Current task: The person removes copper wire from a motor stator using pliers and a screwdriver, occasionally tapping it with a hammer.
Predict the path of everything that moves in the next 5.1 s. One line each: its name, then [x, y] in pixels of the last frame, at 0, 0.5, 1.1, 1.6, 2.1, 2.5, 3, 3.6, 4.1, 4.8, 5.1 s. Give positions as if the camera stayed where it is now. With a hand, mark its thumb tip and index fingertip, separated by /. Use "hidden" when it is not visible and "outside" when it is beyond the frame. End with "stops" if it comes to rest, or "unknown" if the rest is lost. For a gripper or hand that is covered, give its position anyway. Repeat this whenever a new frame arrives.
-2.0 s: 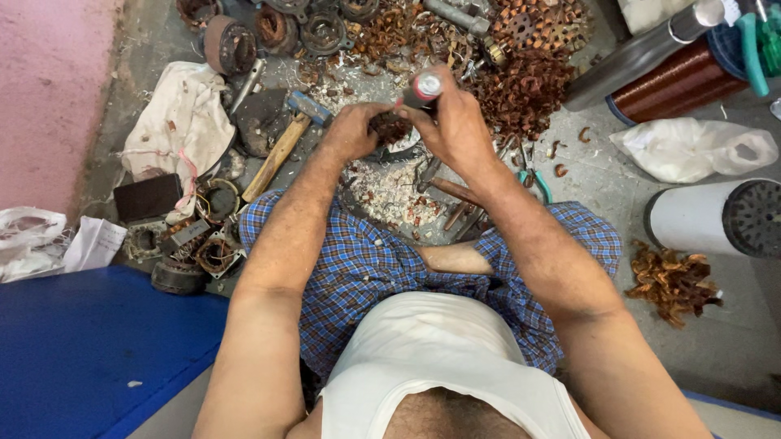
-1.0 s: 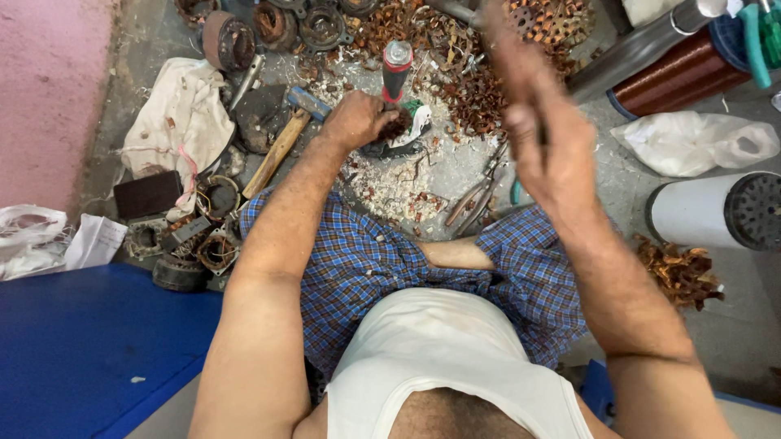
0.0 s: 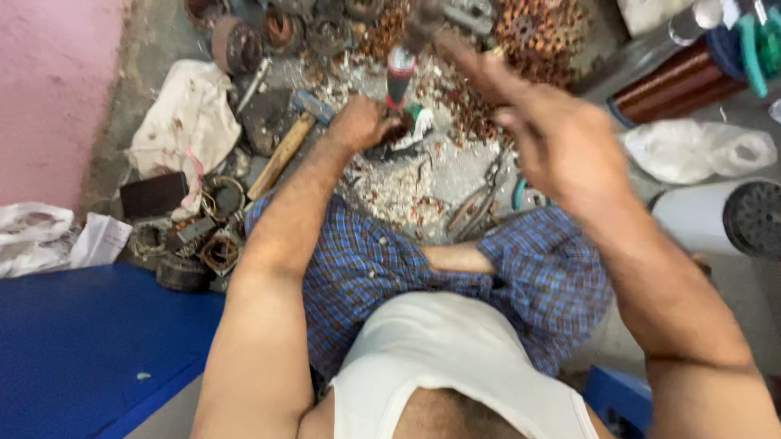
round slotted motor stator: [395, 126] [393, 126] [381, 122] [388, 119] [391, 119] [390, 120] [404, 112] [399, 114] [385, 114] stops
red and grey handled screwdriver: [398, 82] [392, 77] [389, 78] [429, 150] [419, 149] [433, 161] [452, 200] [439, 196] stops
small hammer with reddish-brown handle: [476, 67] [473, 178] [505, 176] stops
teal-handled long-nose pliers: [521, 187] [521, 187] [521, 187] [521, 187] [521, 187] [521, 187] [521, 187] [536, 157] [553, 100] [609, 122] [560, 160]
left hand: [399, 125]/[383, 119] [394, 124]/[378, 114] [367, 117]/[386, 114] [377, 118]/[395, 101] [379, 112]/[382, 102] [374, 115]/[383, 103] [399, 104]/[394, 93] [395, 114]/[379, 90] [404, 116]/[365, 94] [407, 108]/[360, 99] [400, 112]/[352, 98]
right hand: [503, 101]/[499, 41] [486, 193]/[476, 172] [373, 90]/[387, 54] [425, 159]/[445, 136] [419, 156]/[431, 139] [437, 168]/[448, 150] [490, 213]/[493, 206] [547, 170]/[554, 166] [553, 120]/[563, 111] [606, 145]/[600, 137] [575, 185]/[566, 178]

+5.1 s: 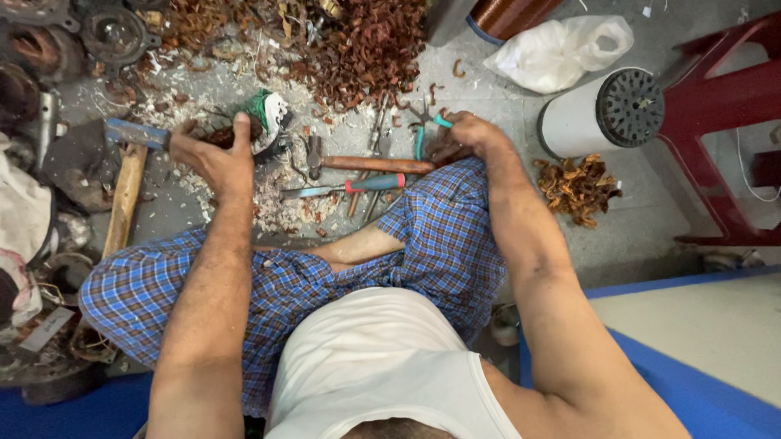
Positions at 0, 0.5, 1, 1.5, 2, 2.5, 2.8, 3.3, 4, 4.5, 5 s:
round slotted motor stator: [222, 135] [214, 141] [169, 126] [187, 132] [211, 136] [246, 136] [256, 136] [287, 136] [230, 119] [234, 123] [237, 116]
teal-handled long-nose pliers: [426, 123] [448, 90] [432, 101] [300, 171] [296, 168] [303, 178] [305, 173] [307, 185] [425, 36] [417, 55] [421, 49]
left hand: [242, 125]/[175, 127] [240, 125]/[164, 140] [114, 142]/[147, 99] [119, 134]/[159, 81] [153, 142]/[207, 96] [224, 126]/[223, 116] [254, 130]/[231, 114] [292, 144]/[271, 121] [224, 116]/[201, 107] [235, 119]/[209, 102] [232, 112]/[203, 104]
right hand: [449, 140]/[439, 136] [454, 111]/[450, 108] [435, 128]/[432, 121] [304, 187]/[307, 190] [296, 181]/[324, 189] [305, 180]/[306, 201] [305, 187]/[325, 197] [309, 200]/[319, 176] [442, 71]/[443, 45] [428, 88]/[437, 64] [423, 64]/[435, 66]

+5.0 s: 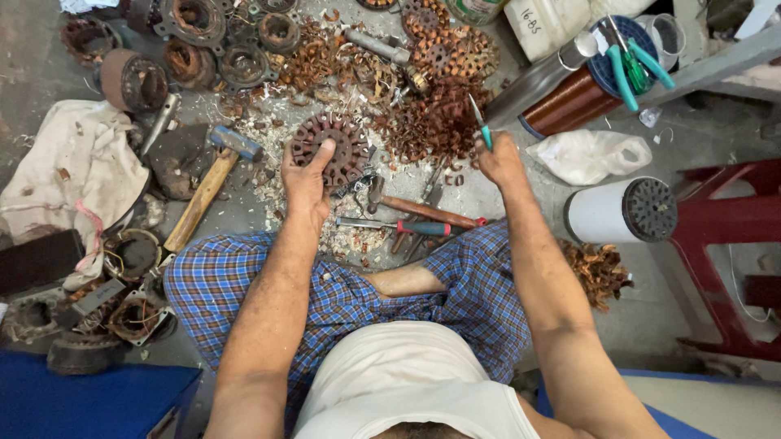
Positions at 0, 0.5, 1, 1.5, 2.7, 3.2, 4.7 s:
round slotted motor stator: [330, 149] [327, 152] [334, 156] [353, 160] [331, 154] [337, 154] [375, 167]
teal-handled long-nose pliers: [482, 127] [400, 201] [384, 204] [390, 231] [403, 199] [397, 204] [391, 216]
left hand: [331, 145]/[301, 133] [317, 143]/[292, 137] [325, 147]/[295, 140] [333, 151]/[324, 136] [328, 148]/[304, 145] [333, 146]/[303, 139] [381, 176]/[362, 154]
right hand: [479, 139]/[488, 142] [403, 212]/[401, 218] [382, 211]/[378, 218] [402, 214]/[393, 238] [405, 210]/[403, 218] [394, 215]/[395, 220] [386, 227]/[395, 218]

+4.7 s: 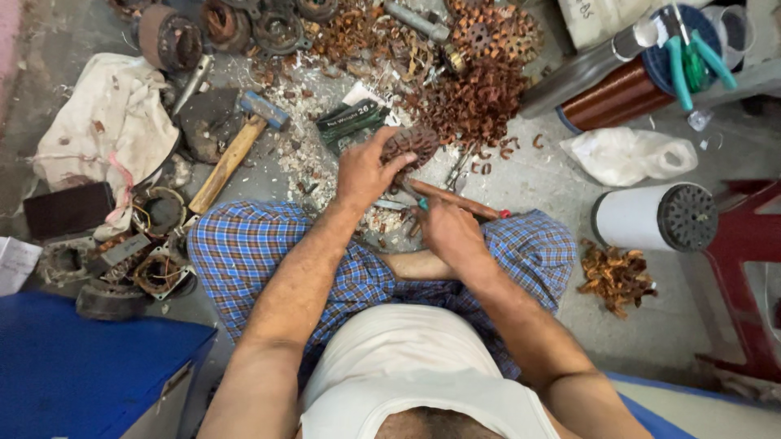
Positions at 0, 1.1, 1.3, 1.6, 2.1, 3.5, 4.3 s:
round slotted motor stator: [410, 148] [399, 143] [398, 140] [381, 135] [378, 128] [385, 133] [401, 132]
teal-handled long-nose pliers: [419, 200] [418, 205] [425, 199] [454, 184] [540, 117] [428, 183] [398, 234]
left hand: [414, 157]/[399, 132] [393, 139]/[383, 122] [401, 143]/[388, 129] [385, 133]/[363, 117] [385, 136]/[350, 110] [389, 133]/[364, 111] [396, 134]/[380, 110]
right hand: [412, 210]/[422, 202] [432, 198]/[416, 212] [417, 208]/[426, 222] [448, 197]/[453, 196] [540, 149]/[550, 132] [421, 194]/[422, 200] [419, 223]/[406, 257]

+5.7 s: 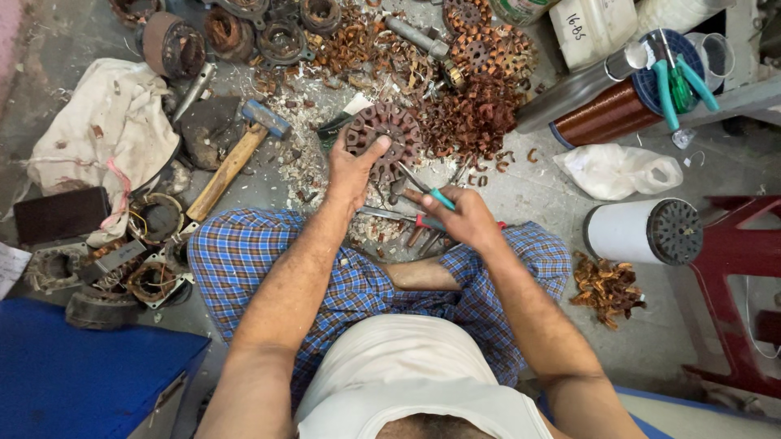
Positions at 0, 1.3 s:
round slotted motor stator: [383, 140] [406, 156]
teal-handled long-nose pliers: [430, 190] [427, 212]
left hand: [387, 143]/[358, 121] [410, 166]/[393, 138]
right hand: [426, 202]/[429, 210] [417, 211]/[418, 228]

